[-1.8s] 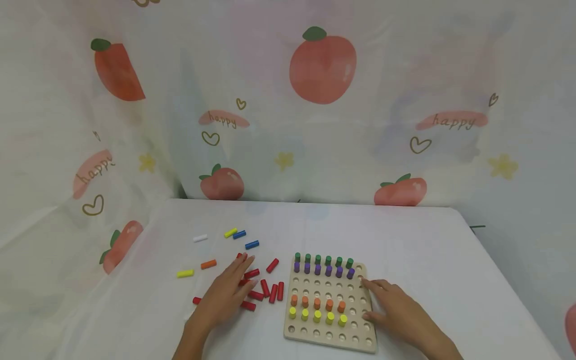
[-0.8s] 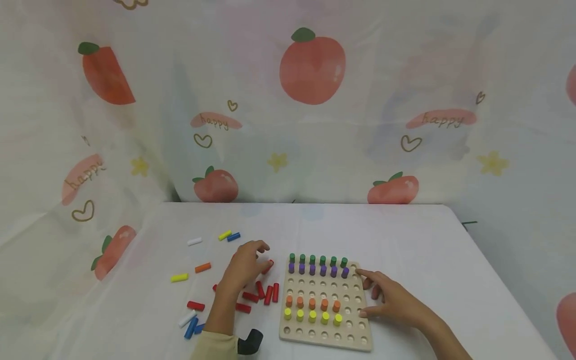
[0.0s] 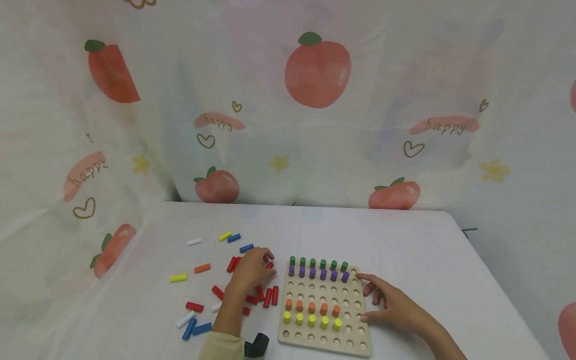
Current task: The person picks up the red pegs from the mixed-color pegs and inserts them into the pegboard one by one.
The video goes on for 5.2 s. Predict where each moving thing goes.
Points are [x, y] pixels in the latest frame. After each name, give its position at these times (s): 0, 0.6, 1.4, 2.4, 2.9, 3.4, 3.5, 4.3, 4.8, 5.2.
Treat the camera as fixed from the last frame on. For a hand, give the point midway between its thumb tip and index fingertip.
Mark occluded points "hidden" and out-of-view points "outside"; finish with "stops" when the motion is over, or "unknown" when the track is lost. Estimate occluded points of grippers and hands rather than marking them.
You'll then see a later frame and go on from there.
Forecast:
red wooden peg: [269, 266] [269, 265] [267, 266] [271, 260] [281, 262] [286, 266] [288, 267] [291, 277] stops
left hand: [286, 265] [286, 267] [281, 266] [284, 262] [293, 264] [300, 266] [302, 268] [304, 277] stops

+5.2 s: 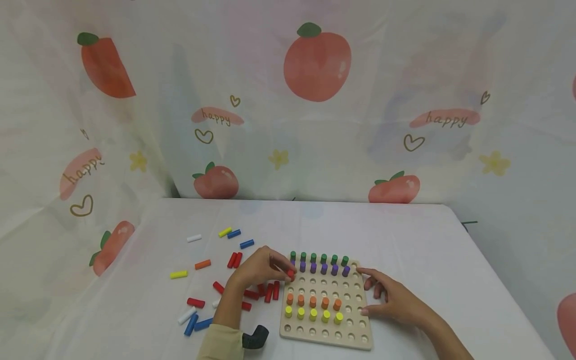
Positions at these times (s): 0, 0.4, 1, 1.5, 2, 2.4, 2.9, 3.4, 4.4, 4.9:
left hand: [303, 274] [304, 275] [304, 274] [290, 266] [266, 266] [243, 264] [222, 269] [210, 285] [209, 294] [206, 297]

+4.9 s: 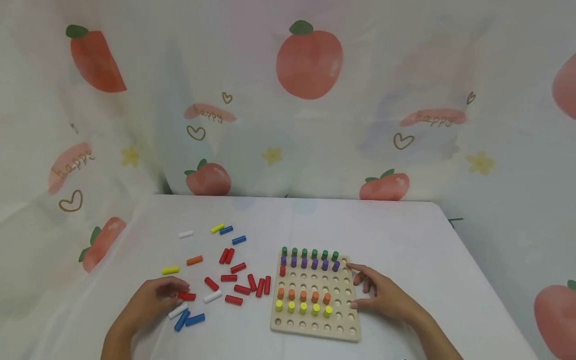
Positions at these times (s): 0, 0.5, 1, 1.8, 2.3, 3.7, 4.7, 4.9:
red wooden peg: [186, 296] [184, 290] [185, 292] [188, 286] [199, 275] [251, 266] [272, 269] [276, 270]
left hand: [198, 293] [195, 285] [199, 287] [203, 287] [214, 276] [264, 268] [287, 271] [290, 271]

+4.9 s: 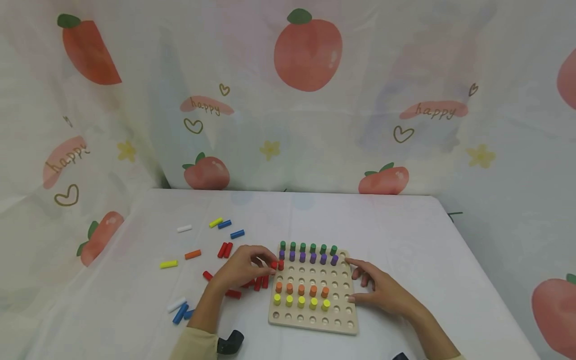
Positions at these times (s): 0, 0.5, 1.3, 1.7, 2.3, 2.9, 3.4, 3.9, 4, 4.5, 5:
red wooden peg: [274, 265] [279, 264] [285, 262] [289, 263] stops
left hand: [288, 266] [293, 266] [299, 265] [303, 265] [303, 263] [304, 265] [304, 266] [305, 265] [305, 265] [304, 266] [298, 258]

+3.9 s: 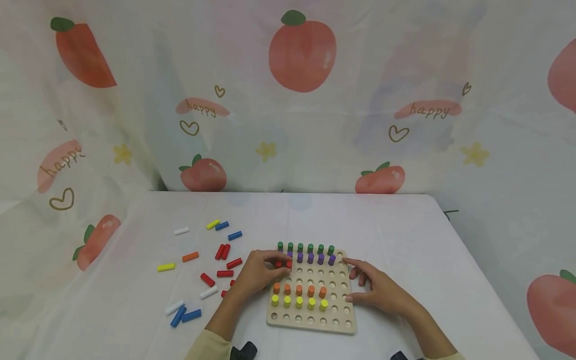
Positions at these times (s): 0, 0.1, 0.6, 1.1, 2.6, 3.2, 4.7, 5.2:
red wooden peg: [220, 251] [220, 251] [220, 251] [220, 251] hidden hidden [206, 251] [204, 253]
left hand: [302, 265] [302, 265] [302, 266] [296, 258] [257, 240] [240, 239] [220, 250] [221, 251]

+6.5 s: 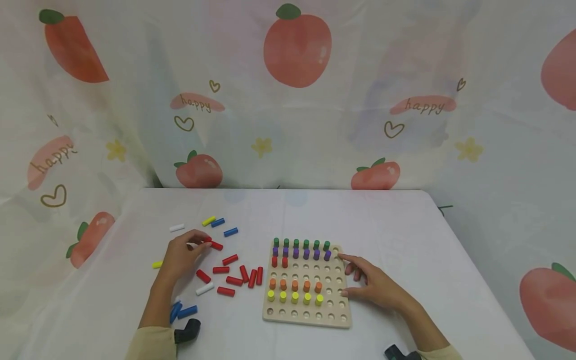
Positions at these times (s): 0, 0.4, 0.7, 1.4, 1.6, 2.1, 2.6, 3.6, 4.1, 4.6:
red wooden peg: [206, 240] [218, 236] [227, 238] [245, 239] [251, 240] [270, 242] [280, 245] [292, 252] stops
left hand: [221, 240] [231, 237] [241, 238] [259, 241] [264, 241] [283, 244] [293, 247] [305, 255] stops

